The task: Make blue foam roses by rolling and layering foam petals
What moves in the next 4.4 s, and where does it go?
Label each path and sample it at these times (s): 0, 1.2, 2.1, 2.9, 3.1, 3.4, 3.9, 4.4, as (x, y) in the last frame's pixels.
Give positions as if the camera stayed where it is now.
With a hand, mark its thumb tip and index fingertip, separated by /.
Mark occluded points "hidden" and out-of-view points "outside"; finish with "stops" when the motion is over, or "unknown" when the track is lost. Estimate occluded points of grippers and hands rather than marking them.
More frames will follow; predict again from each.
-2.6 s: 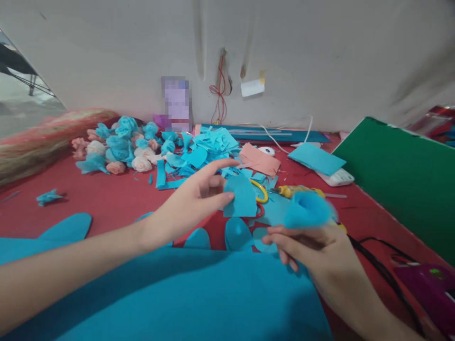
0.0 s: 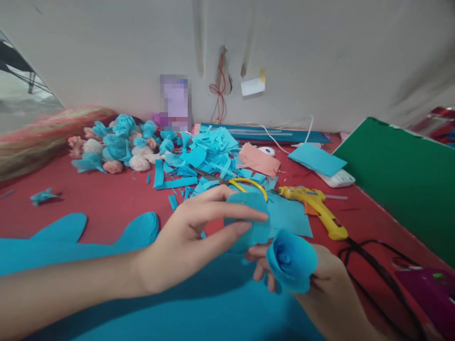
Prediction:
blue foam rose on wire stem: (291, 260) (275, 235) (275, 237) (272, 231) (272, 233) (273, 235) (278, 238) (279, 239)
blue foam petal: (248, 218) (250, 224) (251, 231) (250, 227) (250, 227) (250, 229) (252, 229) (254, 225)
left hand: (245, 226)/(267, 215) (262, 234)/(286, 246) (268, 259)/(287, 261) (266, 250)/(283, 262) (269, 250)/(293, 260) (269, 255)/(289, 271) (266, 259)/(278, 264) (261, 239)/(281, 265)
right hand: (265, 260)/(255, 281) (254, 264)/(244, 278) (251, 262)/(248, 285) (251, 260)/(246, 282) (253, 262)/(256, 295) (252, 258)/(254, 292) (251, 257)/(247, 283) (252, 257)/(248, 279)

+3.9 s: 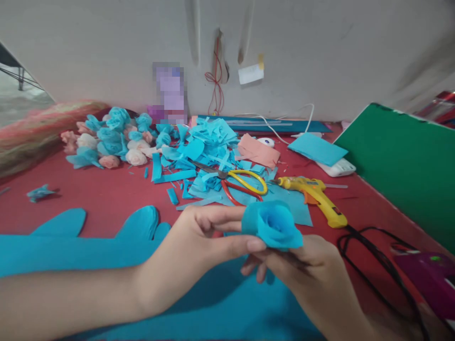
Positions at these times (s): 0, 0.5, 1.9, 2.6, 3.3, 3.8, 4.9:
blue foam rose on wire stem: (277, 225) (278, 227) (275, 221) (272, 221) (269, 220) (261, 200) (271, 213)
left hand: (265, 247)/(277, 251) (260, 227)/(280, 251) (264, 245)/(272, 242) (265, 242)/(275, 250) (266, 247)/(265, 244) (259, 222)/(254, 236) (264, 238)/(258, 236)
right hand: (250, 245)/(246, 270) (252, 245)/(247, 267) (259, 256)/(243, 275) (250, 250)/(235, 274) (242, 246)/(248, 299) (237, 250)/(231, 266) (255, 229)/(251, 215)

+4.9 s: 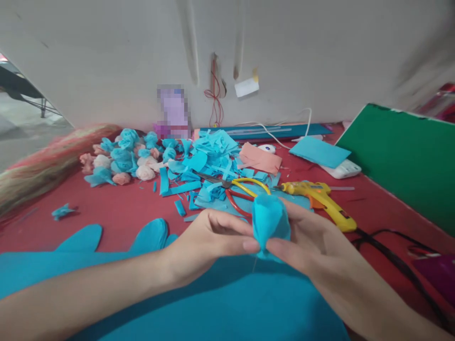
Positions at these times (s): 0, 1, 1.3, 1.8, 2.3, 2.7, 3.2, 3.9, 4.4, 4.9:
blue foam rose on wire stem: (270, 222) (270, 227) (272, 228) (264, 216) (250, 196) (249, 195) (253, 200) (260, 205) (274, 234) (275, 232)
left hand: (264, 245)/(260, 244) (267, 252)/(263, 253) (265, 253)/(263, 251) (258, 238)/(256, 238) (246, 219)/(244, 222) (250, 217)/(245, 223) (249, 224)/(259, 240) (255, 233)/(255, 232) (255, 262)/(252, 252) (258, 253)/(258, 244)
right hand: (256, 237)/(253, 223) (262, 254)/(263, 249) (257, 254)/(263, 245) (251, 266)/(255, 217) unknown

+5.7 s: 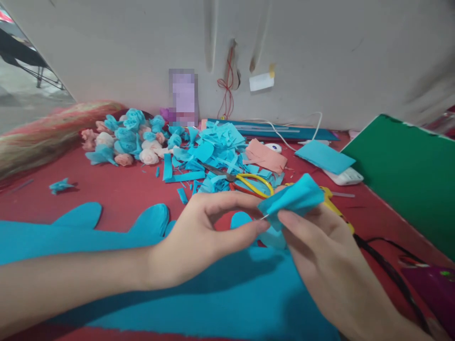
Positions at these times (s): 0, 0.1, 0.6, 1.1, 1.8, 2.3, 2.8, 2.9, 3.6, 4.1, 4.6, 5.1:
blue foam rose on wire stem: (296, 198) (296, 198) (290, 197) (290, 197) (288, 197) (290, 199) (285, 202) (285, 204) (275, 211) (274, 214) (277, 195) (273, 204)
left hand: (270, 225)/(280, 217) (271, 226)/(279, 217) (263, 222)/(278, 208) (260, 220)/(274, 203) (265, 214)/(276, 201) (266, 218)/(268, 204) (260, 211)/(261, 208) (259, 210)/(261, 208) (242, 202)/(257, 206) (243, 205)/(257, 208) (259, 198)/(263, 208) (262, 196)/(265, 184)
right hand: (273, 208)/(276, 207) (273, 207)/(276, 205) (269, 205)/(269, 206) (273, 203)/(273, 195) (274, 201)/(268, 202) (273, 202)/(274, 210) (267, 209)/(264, 207) (267, 210)/(261, 203) (260, 202)/(262, 197) (262, 204)/(262, 207) (268, 192)/(271, 190) (271, 196)/(272, 192)

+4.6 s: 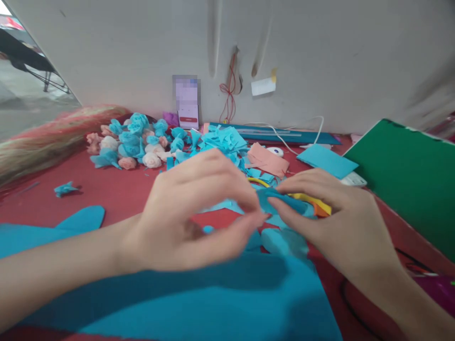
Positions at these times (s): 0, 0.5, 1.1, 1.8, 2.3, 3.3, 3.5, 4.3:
blue foam rose on wire stem: (281, 202) (277, 211) (273, 212) (276, 215) (274, 216) (275, 218) (274, 220) (260, 214)
left hand: (263, 206)/(268, 216) (266, 203)/(269, 191) (274, 224)/(280, 213) (274, 224)/(280, 211) (280, 231)/(279, 212) (275, 220)/(277, 214) (278, 232)/(283, 218) (264, 202)/(260, 200)
right hand: (272, 198)/(275, 196) (275, 203)/(276, 199) (269, 214)/(274, 207) (270, 220)/(279, 217) (268, 224)/(273, 221) (270, 227)/(275, 220) (271, 225)/(276, 221) (324, 208)/(328, 209)

